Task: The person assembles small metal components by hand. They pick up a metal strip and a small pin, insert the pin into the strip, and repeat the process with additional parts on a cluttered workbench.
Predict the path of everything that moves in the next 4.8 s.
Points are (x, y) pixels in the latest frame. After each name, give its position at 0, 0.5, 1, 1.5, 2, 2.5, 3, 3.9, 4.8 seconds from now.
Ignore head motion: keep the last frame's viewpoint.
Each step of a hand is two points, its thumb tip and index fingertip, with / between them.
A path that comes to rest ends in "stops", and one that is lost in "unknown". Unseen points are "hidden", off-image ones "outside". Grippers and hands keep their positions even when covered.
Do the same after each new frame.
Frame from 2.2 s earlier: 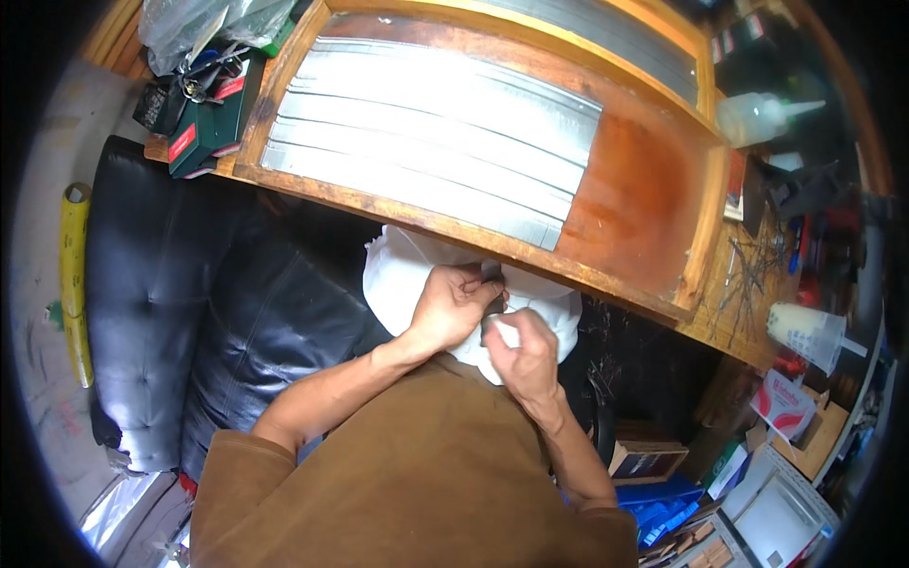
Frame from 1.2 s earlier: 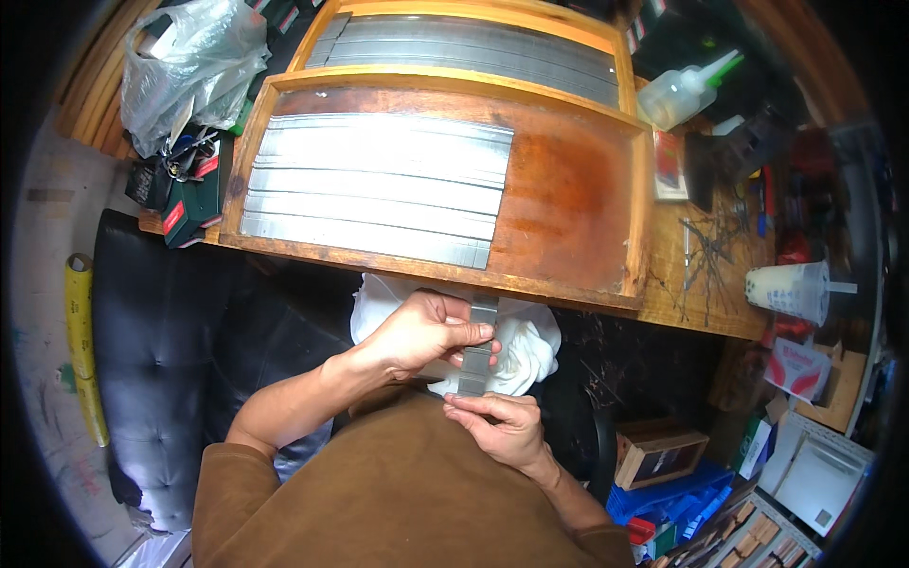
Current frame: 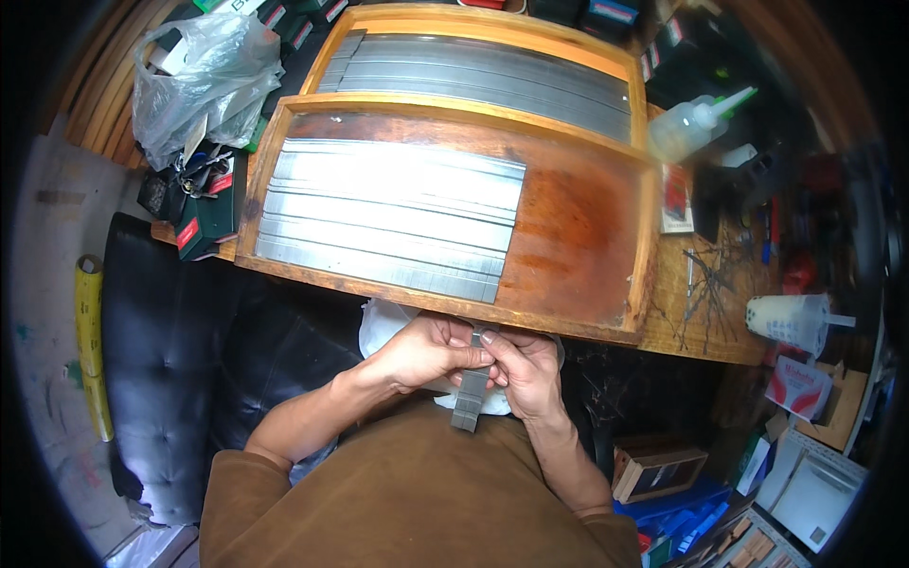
strip-like stack of thin metal needles: (473, 381) (460, 374) (455, 375) (455, 381) (450, 378) (450, 380) (449, 382) (451, 383) (457, 383)
left hand: (490, 355)/(495, 354) (467, 382)/(477, 370) (444, 376)/(468, 365) (457, 385)/(470, 373) (449, 382)/(462, 368) (450, 384)/(466, 372) (454, 384)/(469, 372) (456, 386)/(471, 373) (465, 387)/(475, 368)
right hand: (487, 337)/(479, 335) (459, 380)/(462, 366) (456, 380)/(455, 365) (446, 387)/(456, 372) (448, 388)/(448, 368) (452, 387)/(453, 372) (450, 387)/(451, 375) (451, 391)/(456, 376) (457, 383)/(462, 372)

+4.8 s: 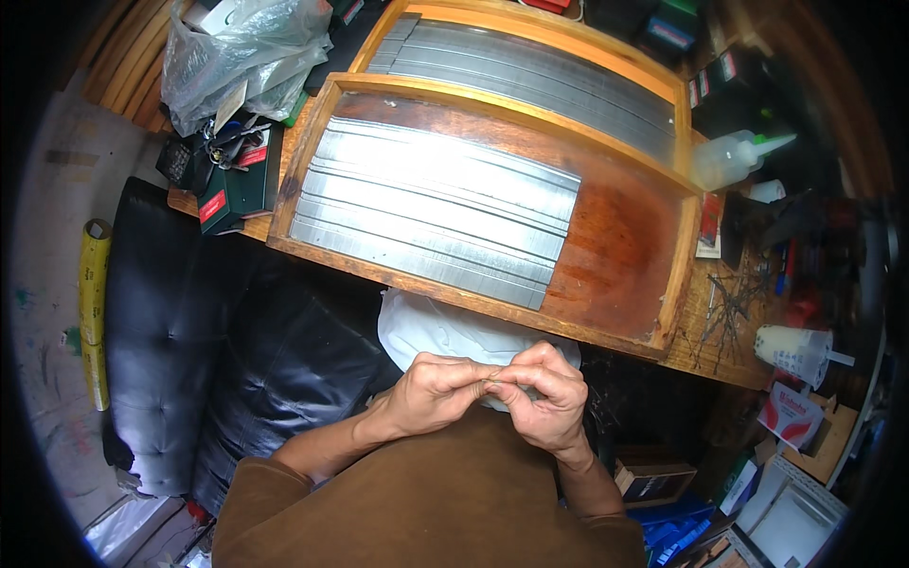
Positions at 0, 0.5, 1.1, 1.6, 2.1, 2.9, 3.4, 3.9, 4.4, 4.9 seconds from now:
strip-like stack of thin metal needles: (487, 383) (492, 382) (492, 383) (729, 353) (517, 392) (498, 382) (479, 380) (476, 376) (486, 383) (486, 361)
left hand: (493, 387)/(506, 370) (494, 386)/(506, 367) (493, 388)/(508, 368) (503, 374)/(517, 358) (517, 395)/(533, 378) (520, 355)/(521, 361) (483, 384)/(500, 371) (476, 382)/(493, 371) (504, 370)/(505, 372) (491, 371)/(494, 369)
right hand: (488, 383)/(496, 374) (496, 381)/(501, 370) (494, 382)/(499, 373) (760, 341)/(758, 340) (523, 386)/(523, 375) (517, 338)/(505, 337) (473, 389)/(483, 373) (476, 386)/(481, 373) (497, 358)/(494, 348) (489, 366)/(491, 353)

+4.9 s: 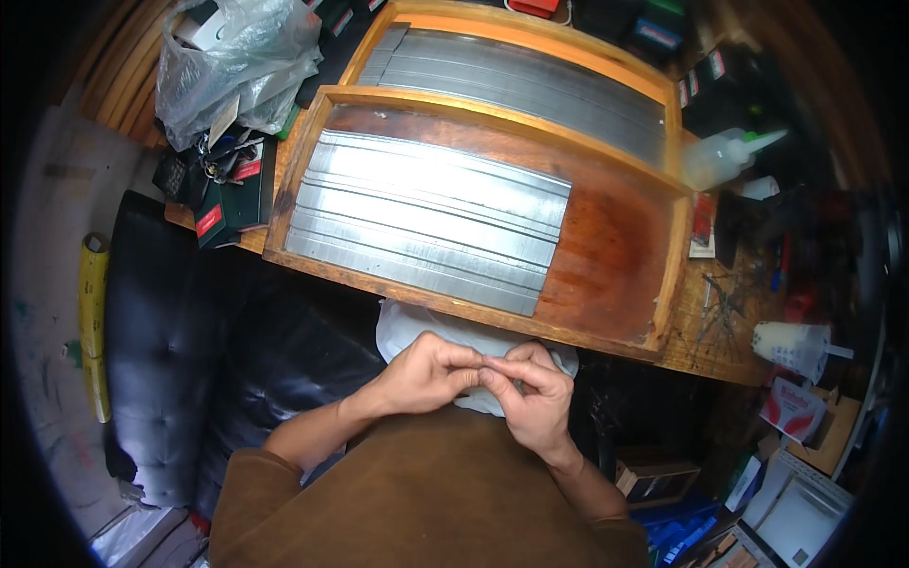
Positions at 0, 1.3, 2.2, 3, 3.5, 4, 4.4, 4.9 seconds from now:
strip-like stack of thin metal needles: (483, 368) (476, 386) (480, 386) (690, 394) (485, 387) (483, 392) (485, 375) (509, 399)
left hand: (489, 377)/(491, 375) (475, 386)/(492, 373) (482, 389)/(498, 372) (483, 386)/(503, 368) (485, 390)/(501, 371) (501, 383)/(501, 382) (503, 359)/(508, 356) (514, 389)/(535, 381)
right hand: (487, 372)/(488, 359) (479, 391)/(490, 381) (491, 382)/(497, 378) (723, 380)/(723, 380) (495, 388)/(503, 382) (497, 367)/(495, 362) (497, 349)/(493, 343) (506, 404)/(512, 392)

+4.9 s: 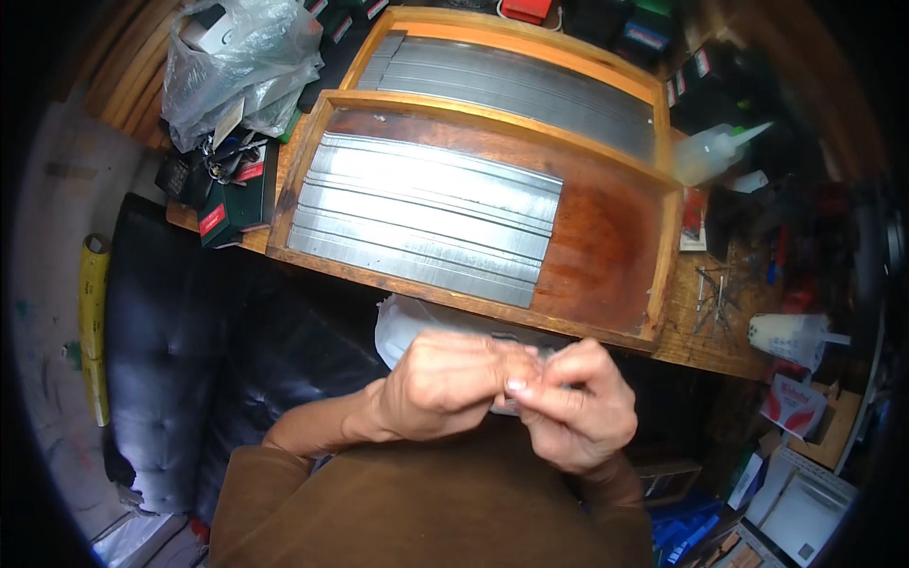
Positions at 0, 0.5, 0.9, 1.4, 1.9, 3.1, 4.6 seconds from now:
strip-like stack of thin metal needles: (507, 388) (482, 394) (457, 383) (459, 386) (476, 385) (479, 384) (483, 382)
left hand: (512, 379)/(532, 370) (490, 387)/(510, 374) (460, 389)/(475, 373) (467, 389)/(480, 376) (472, 388)/(489, 376) (475, 386)/(497, 375) (488, 388)/(503, 371)
right hand: (505, 393)/(510, 379) (477, 401)/(486, 374) (462, 391)/(457, 376) (461, 393)/(461, 380) (475, 393)/(479, 376) (479, 390)/(484, 376) (489, 384)/(494, 376)

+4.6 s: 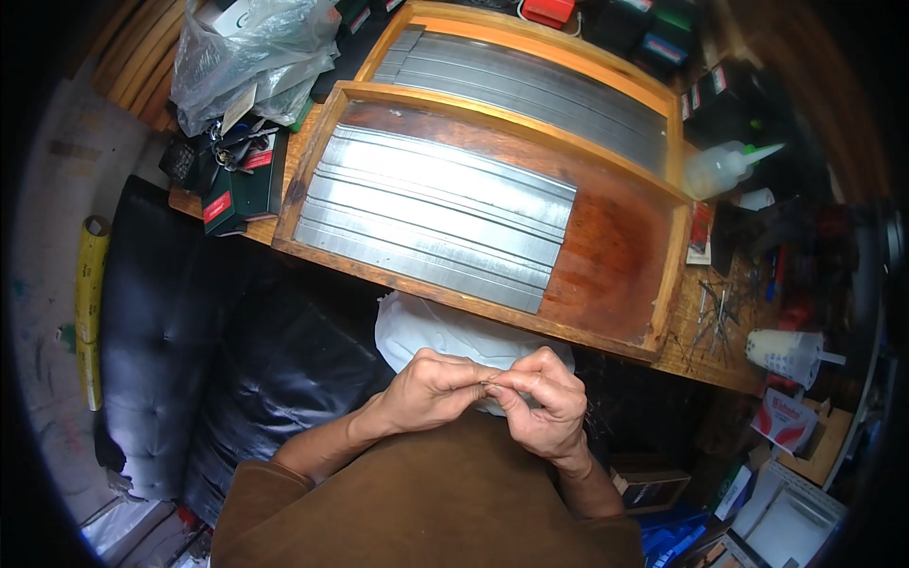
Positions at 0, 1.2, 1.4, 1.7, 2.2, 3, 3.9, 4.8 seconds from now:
strip-like stack of thin metal needles: (486, 385) (720, 377) (701, 397) (503, 395) (494, 390) (503, 379) (454, 388) (464, 381)
left hand: (489, 391)/(506, 374) (496, 377)/(506, 362) (507, 385)/(516, 371) (507, 402)/(524, 383) (514, 370)/(508, 378) (522, 362)/(518, 365) (458, 388)/(474, 376) (459, 382)/(484, 375)
right hand: (492, 387)/(497, 379) (756, 371)/(750, 377) (722, 396)/(725, 395) (510, 394)/(511, 386) (493, 448)/(518, 429) (476, 433)/(480, 425) (461, 392)/(461, 379) (467, 384)/(471, 373)

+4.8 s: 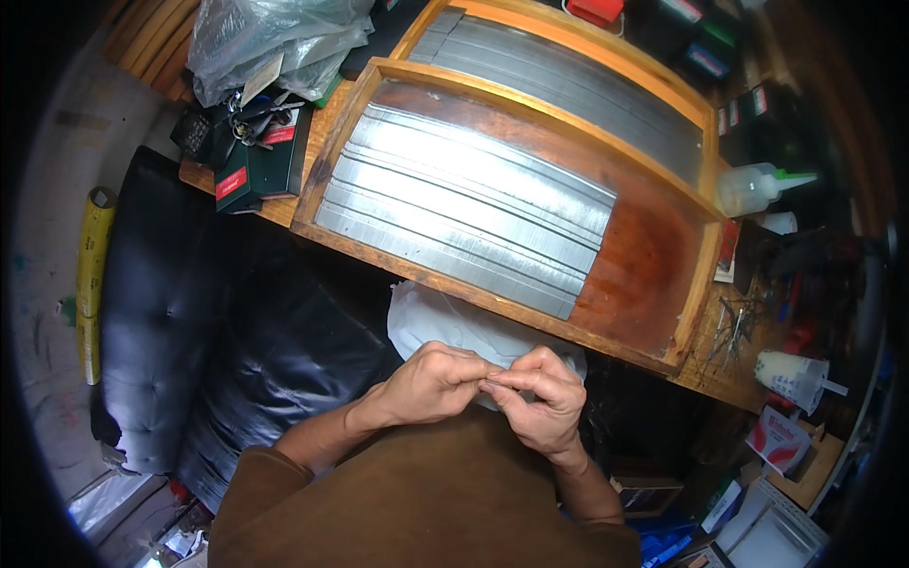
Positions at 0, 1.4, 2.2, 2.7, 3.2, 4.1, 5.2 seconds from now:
strip-like stack of thin metal needles: (483, 381) (489, 379) (526, 386) (698, 407) (514, 390) (499, 379) (494, 382)
left hand: (475, 380)/(503, 375) (485, 381)/(506, 370) (498, 385)/(517, 364) (520, 400)/(536, 384) (515, 407)/(524, 396) (502, 387)/(512, 381) (488, 387)/(505, 381)
right hand: (486, 385)/(492, 374) (491, 384)/(498, 374) (547, 395)/(555, 391) (728, 396)/(727, 396) (518, 395)/(523, 388) (500, 382)/(506, 369) (493, 392)/(501, 378)

